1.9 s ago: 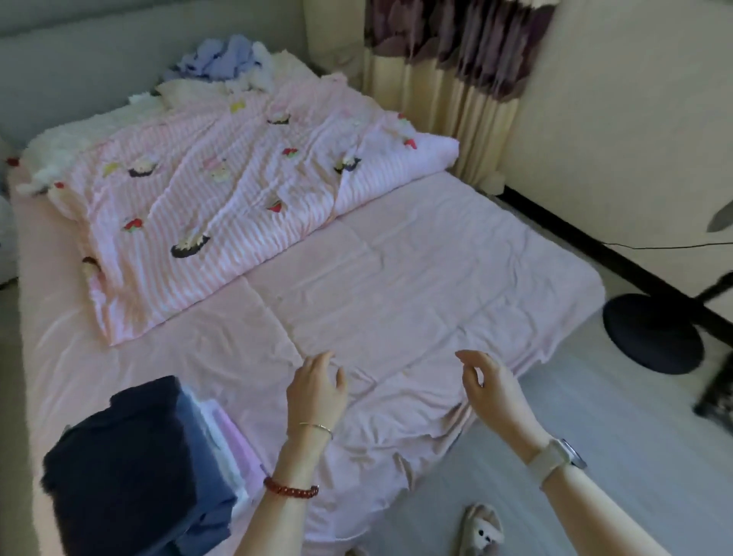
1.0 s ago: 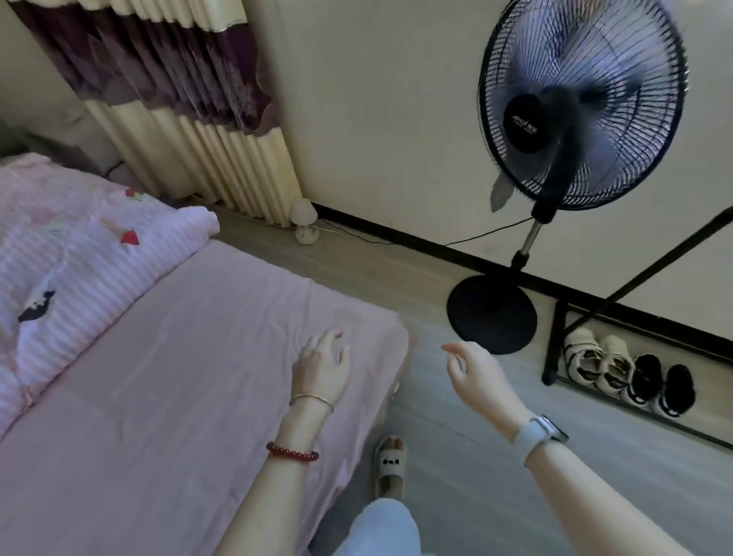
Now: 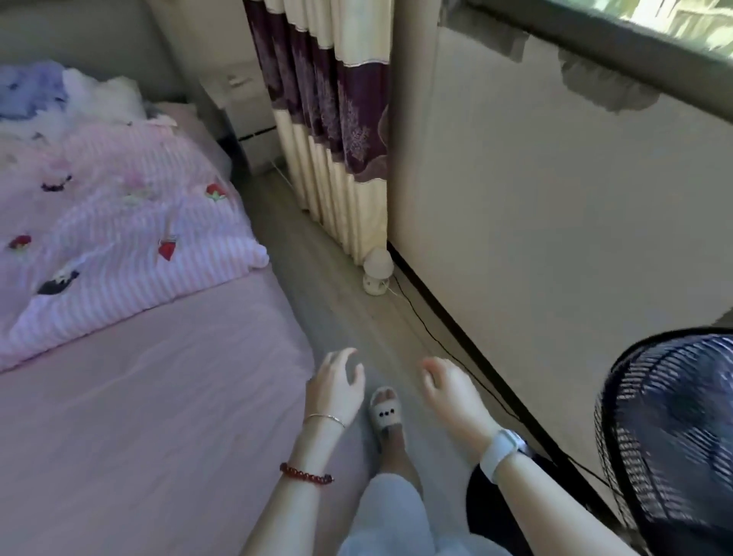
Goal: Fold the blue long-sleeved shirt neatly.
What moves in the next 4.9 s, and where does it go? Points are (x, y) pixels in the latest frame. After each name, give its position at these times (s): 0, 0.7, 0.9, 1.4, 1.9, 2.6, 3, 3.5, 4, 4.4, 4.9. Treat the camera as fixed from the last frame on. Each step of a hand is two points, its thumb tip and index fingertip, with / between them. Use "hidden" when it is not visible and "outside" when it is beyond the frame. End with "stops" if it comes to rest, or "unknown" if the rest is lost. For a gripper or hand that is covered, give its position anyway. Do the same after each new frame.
blue long-sleeved shirt: (27, 89) (27, 89) (27, 89) (27, 89) (27, 89) (24, 87) outside (4, 71) (110, 160) (125, 188) (89, 170)
left hand: (357, 363)/(353, 346) (243, 187)/(241, 186) (218, 160)/(215, 161) (162, 91)/(158, 95) (103, 69)/(98, 75) (48, 85)/(42, 91) (22, 81)/(12, 87) (31, 89)/(23, 97) (131, 167)/(125, 181) (145, 191)/(151, 200) (74, 181)/(69, 189)
right hand: (429, 372)/(424, 373) (297, 165)/(295, 173) (264, 135)/(261, 142) (201, 68)/(199, 76) (133, 50)/(132, 58) (48, 78)/(27, 69) outside/(4, 58) outside/(10, 86) (104, 158)/(91, 169) (148, 170)/(129, 185) (35, 156)/(27, 162)

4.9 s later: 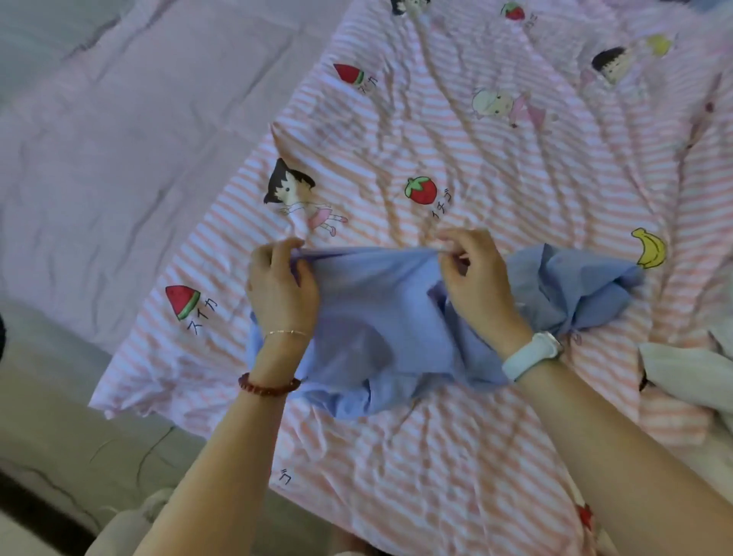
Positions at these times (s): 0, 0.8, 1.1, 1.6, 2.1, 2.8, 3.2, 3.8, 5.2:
blue long-sleeved shirt: (412, 321) (411, 344) (407, 346) (415, 354) (405, 354) (401, 348) (411, 375) outside (508, 110)
left hand: (300, 260)/(296, 246) (315, 390)/(327, 391) (345, 383)/(345, 352) (374, 371)/(366, 369) (295, 364)/(290, 372) (339, 333)/(323, 311) (312, 383)/(307, 391) unknown
right hand: (445, 254)/(436, 235) (422, 407)/(415, 396) (434, 340)/(439, 325) (447, 384)/(435, 361) (475, 358)/(472, 355) (373, 387)/(356, 385) (475, 377)/(458, 373) unknown

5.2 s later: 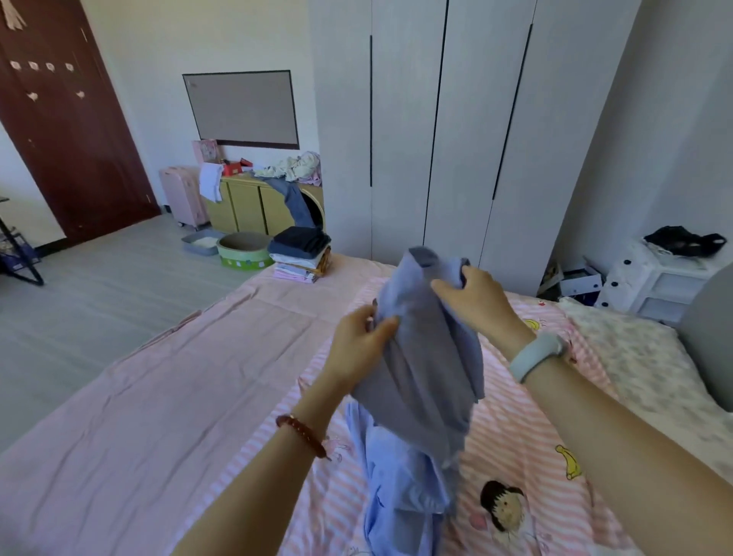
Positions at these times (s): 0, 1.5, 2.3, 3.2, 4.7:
blue long-sleeved shirt: (418, 395) (407, 437) (410, 403) outside (350, 467)
left hand: (394, 320)/(382, 336) (354, 297)/(365, 305) (355, 307)/(364, 318) unknown
right hand: (433, 280)/(447, 283) (404, 376)/(389, 357) (446, 278)/(444, 253) unknown

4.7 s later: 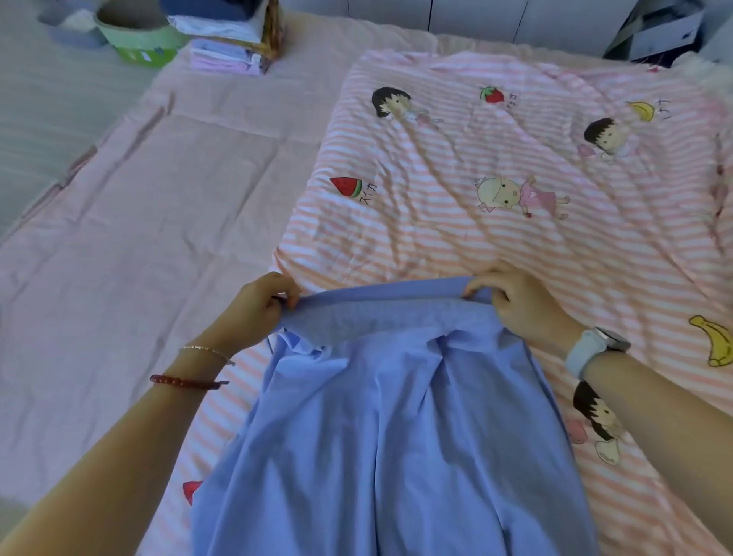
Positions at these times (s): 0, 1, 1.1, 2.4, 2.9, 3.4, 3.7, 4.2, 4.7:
blue long-sleeved shirt: (401, 430) (403, 469) (402, 463) (404, 342) (400, 393) (400, 454) (406, 473) (419, 466) (423, 454)
left hand: (261, 307)/(294, 305) (239, 327)/(244, 336) (234, 313)/(239, 320) (327, 213)/(308, 211) (259, 386)/(261, 384) (245, 532)/(239, 534) outside/(307, 554) outside (282, 535)/(276, 517)
right hand: (499, 291)/(467, 297) (568, 318)/(568, 318) (571, 296)/(575, 308) (517, 202)/(531, 194) (381, 385)/(373, 356) (351, 521)/(339, 498) (326, 479)/(333, 441) (340, 488)/(336, 487) (387, 479)/(395, 495)

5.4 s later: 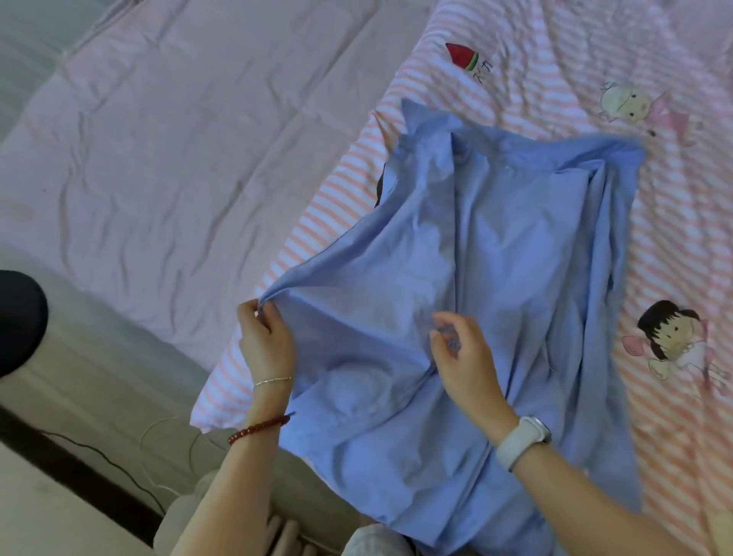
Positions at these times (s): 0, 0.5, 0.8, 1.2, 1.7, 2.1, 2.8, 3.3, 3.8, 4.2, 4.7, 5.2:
blue long-sleeved shirt: (481, 327) (494, 342) (508, 372) (505, 380) (511, 370) (528, 382) (568, 429) (492, 377) (507, 377) (497, 343) (519, 295) (499, 312)
left hand: (263, 303)/(268, 304) (363, 397)/(355, 387) (350, 482)/(346, 475) outside/(419, 552) (535, 548)/(539, 501) (561, 518)/(551, 474) (611, 530)/(620, 549) (422, 554)/(429, 546) (486, 401)/(486, 388) (540, 256)/(546, 255) (584, 225)/(572, 211) (533, 254)/(532, 211)
right hand: (432, 331)/(429, 316) (433, 306)/(431, 305) (496, 339)/(491, 342) (448, 449)/(455, 426) (622, 510)/(623, 496) (709, 521)/(702, 528) outside outside/(557, 547) (605, 460)/(595, 431) (618, 256)/(615, 256) (641, 147)/(643, 160) (629, 231)/(616, 230)

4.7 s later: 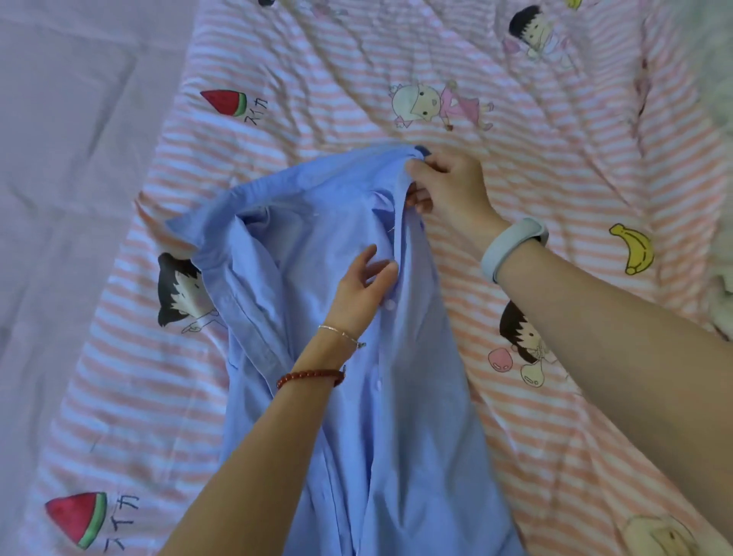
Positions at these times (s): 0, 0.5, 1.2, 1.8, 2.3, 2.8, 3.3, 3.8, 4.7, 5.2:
blue long-sleeved shirt: (349, 373) (349, 386) (359, 398) (363, 396) (398, 378) (438, 381) (484, 439) (471, 443) (483, 487) (440, 481)
left hand: (392, 265)/(382, 247) (352, 316)/(332, 269) (399, 345)/(372, 307) (469, 382)/(451, 335) (517, 346)/(505, 308) (576, 317)/(565, 300) (683, 453)/(646, 445) (599, 470)/(592, 467) (643, 503)/(642, 491) (663, 505)/(639, 481)
right hand: (410, 168)/(412, 185) (446, 250)/(435, 250) (482, 319)/(490, 332) (517, 381)/(526, 399) (623, 340)/(632, 315) (625, 384)/(653, 398) outside outside/(730, 493) outside outside

